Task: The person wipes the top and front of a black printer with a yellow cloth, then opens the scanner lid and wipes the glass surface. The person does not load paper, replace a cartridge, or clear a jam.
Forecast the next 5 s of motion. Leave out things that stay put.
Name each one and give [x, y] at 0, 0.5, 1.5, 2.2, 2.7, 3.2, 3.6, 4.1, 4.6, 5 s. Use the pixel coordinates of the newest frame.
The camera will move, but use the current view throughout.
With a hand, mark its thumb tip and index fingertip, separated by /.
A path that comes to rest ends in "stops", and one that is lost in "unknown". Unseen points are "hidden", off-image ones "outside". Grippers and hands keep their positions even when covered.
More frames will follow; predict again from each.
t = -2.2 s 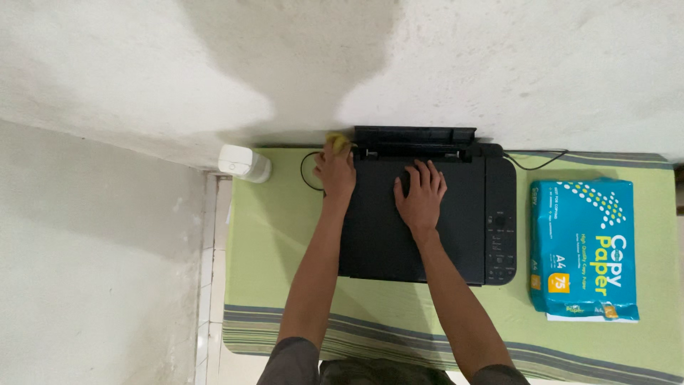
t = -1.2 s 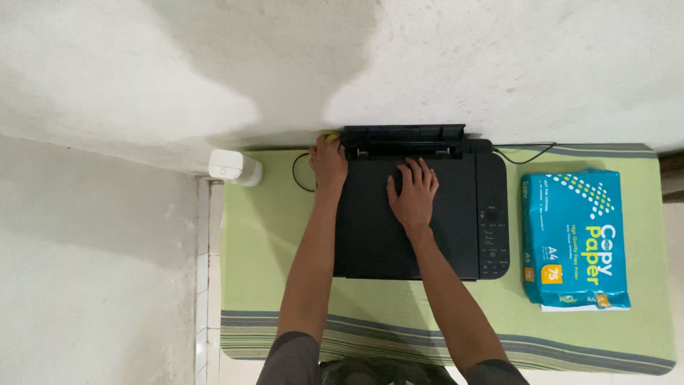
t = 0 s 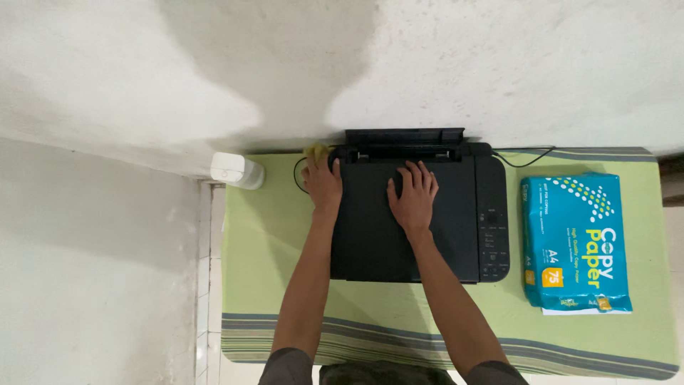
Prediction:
yellow cloth with black edging: [317, 153] [335, 148] [356, 152] [357, 158] [352, 165] [366, 160] [380, 160] [392, 157] [404, 158] [392, 159]
left hand: [337, 162]/[325, 153] [343, 163]/[342, 155] [379, 171]/[367, 154] [377, 176]/[357, 153] [339, 187]/[333, 169] [349, 188]/[349, 169] [359, 186]/[354, 170] stops
right hand: [391, 182]/[400, 169] [391, 182]/[400, 170] [393, 182]/[400, 171] [393, 180]/[402, 167] [354, 170]/[362, 156] [374, 165]/[377, 155] [382, 163]/[386, 156] [394, 156]/[403, 156] [403, 164]/[411, 159] [392, 164]/[401, 159]

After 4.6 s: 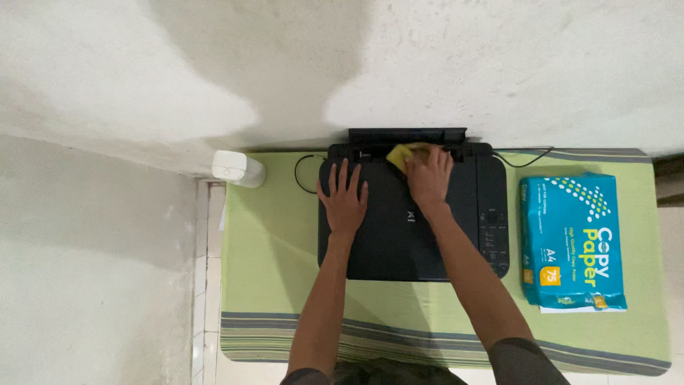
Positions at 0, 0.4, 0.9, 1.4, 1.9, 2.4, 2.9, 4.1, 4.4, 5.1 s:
yellow cloth with black edging: [407, 155] [396, 156] [370, 157] [356, 155] [354, 156] [380, 156] [418, 155] [437, 158] [431, 159] [470, 148]
left hand: [364, 184]/[357, 166] [363, 185]/[356, 167] [363, 183]/[355, 169] [354, 182]/[339, 162] [352, 181]/[333, 165] [358, 182]/[344, 167] stops
right hand: [407, 161]/[414, 156] [396, 161]/[404, 155] [376, 161]/[383, 155] [358, 168]/[358, 153] [355, 172]/[357, 153] [374, 162]/[383, 150] [410, 163]/[426, 149] [430, 164]/[445, 153] [428, 163]/[436, 155] [463, 156]/[474, 145]

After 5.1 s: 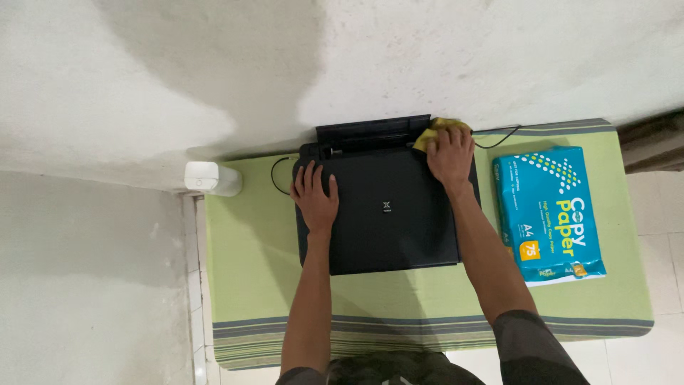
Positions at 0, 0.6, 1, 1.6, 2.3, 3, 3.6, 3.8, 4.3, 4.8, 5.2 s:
yellow cloth with black edging: [438, 132] [424, 152] [379, 154] [456, 225] [444, 234] [425, 239] [350, 239] [356, 242] [342, 240] [340, 237] [314, 194]
left hand: [331, 176]/[320, 167] [332, 179]/[321, 168] [336, 186]/[324, 169] [339, 244]/[327, 229] [353, 257]/[327, 239] [350, 258]/[329, 238] [327, 265]/[330, 243] [318, 270]/[317, 246] [332, 266]/[329, 249] [364, 251]/[355, 229] [334, 201]/[319, 182]
right hand: [432, 141]/[442, 128] [405, 170]/[421, 151] [369, 172]/[375, 150] [443, 238]/[452, 224] [433, 248]/[440, 227] [410, 252]/[421, 233] [346, 261]/[347, 240] [353, 260]/[353, 238] [339, 264]/[341, 239] [409, 225]/[412, 214] [406, 224]/[410, 214]

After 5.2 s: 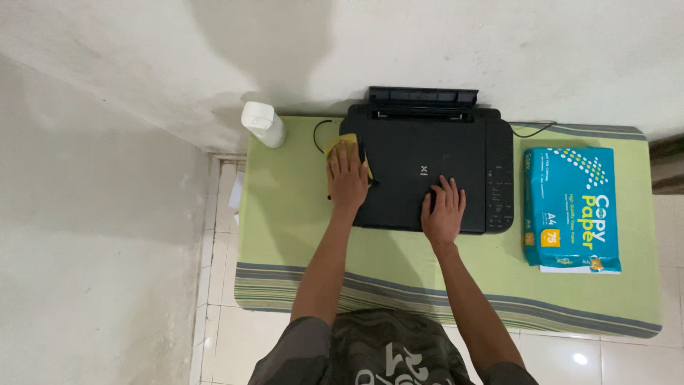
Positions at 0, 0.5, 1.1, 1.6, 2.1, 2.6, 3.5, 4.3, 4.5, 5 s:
yellow cloth with black edging: [346, 155] [339, 130] [418, 151] [412, 147] [416, 142] [357, 167] [337, 203] [351, 218] [347, 217] [343, 204]
black scanner lid: [411, 172] [411, 172] [411, 172] [411, 172] [411, 172] [411, 172] [411, 172] [411, 172] [420, 175] [427, 170]
left hand: [364, 165]/[353, 145] [362, 132]/[348, 112] [437, 170]/[436, 147] [437, 156]/[427, 135] [436, 157]/[432, 136] [382, 176]/[369, 156] [347, 210]/[332, 192] [362, 225]/[351, 207] [358, 219]/[333, 201] [354, 202]/[334, 186]
right hand: [429, 195]/[434, 187] [427, 194]/[432, 186] [451, 191]/[455, 181] [464, 187]/[471, 176] [466, 187]/[473, 176] [471, 187]/[477, 177] [448, 230]/[466, 220] [431, 231]/[441, 218] [433, 235]/[456, 216] [443, 219]/[503, 199]

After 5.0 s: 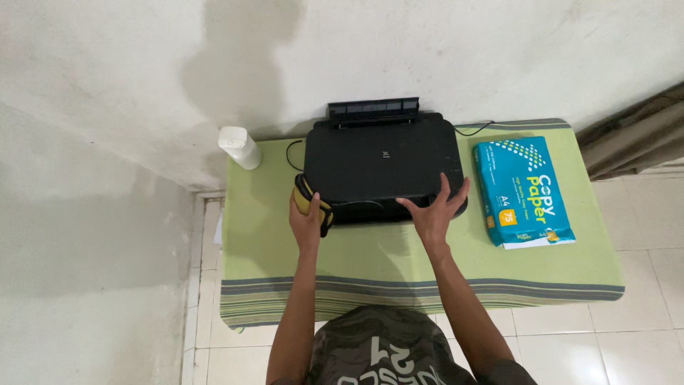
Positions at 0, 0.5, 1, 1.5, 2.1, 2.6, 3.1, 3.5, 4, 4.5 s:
yellow cloth with black edging: [308, 199] [299, 144] [296, 90] [300, 78] [307, 93] [363, 159] [383, 201] [410, 204] [398, 219] [401, 204]
black scanner lid: [378, 160] [379, 127] [374, 90] [368, 83] stops
left hand: [317, 194]/[299, 185] [308, 143]/[297, 140] [301, 90]/[291, 86] [305, 79]/[288, 67] [311, 94]/[295, 82] [367, 173]/[354, 148] [363, 198]/[353, 193] [390, 202]/[379, 188] [386, 209]/[388, 212] [385, 202]/[374, 185]
right hand: [400, 202]/[445, 175] [428, 139]/[470, 119] [429, 84]/[462, 62] [422, 78]/[446, 42] [423, 75]/[439, 52] [356, 166]/[360, 161] [391, 188]/[386, 187] [417, 190]/[415, 187] [407, 199]/[408, 201] [417, 191]/[426, 188]

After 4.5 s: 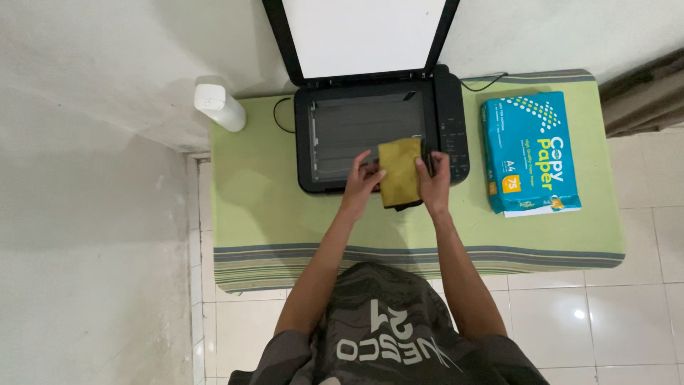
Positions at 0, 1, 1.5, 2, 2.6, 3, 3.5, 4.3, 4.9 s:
yellow cloth with black edging: [401, 172] [410, 117] [414, 140] [414, 146] [410, 118] [411, 142] [408, 115] [412, 118] [414, 112]
left hand: [383, 171]/[371, 152] [377, 169]/[371, 150] [378, 172]/[371, 152] [378, 170]/[371, 152] [377, 169]/[370, 150] [376, 170]/[371, 151] [377, 170]/[372, 150] [379, 172]/[374, 151] [366, 164]/[352, 142]
right hand: [418, 158]/[428, 154] [395, 130]/[404, 110] [396, 154]/[408, 134] [398, 160]/[409, 142] [394, 132]/[404, 111] [394, 156]/[406, 137] [392, 126]/[405, 106] [395, 131]/[413, 111] [396, 125]/[413, 104]

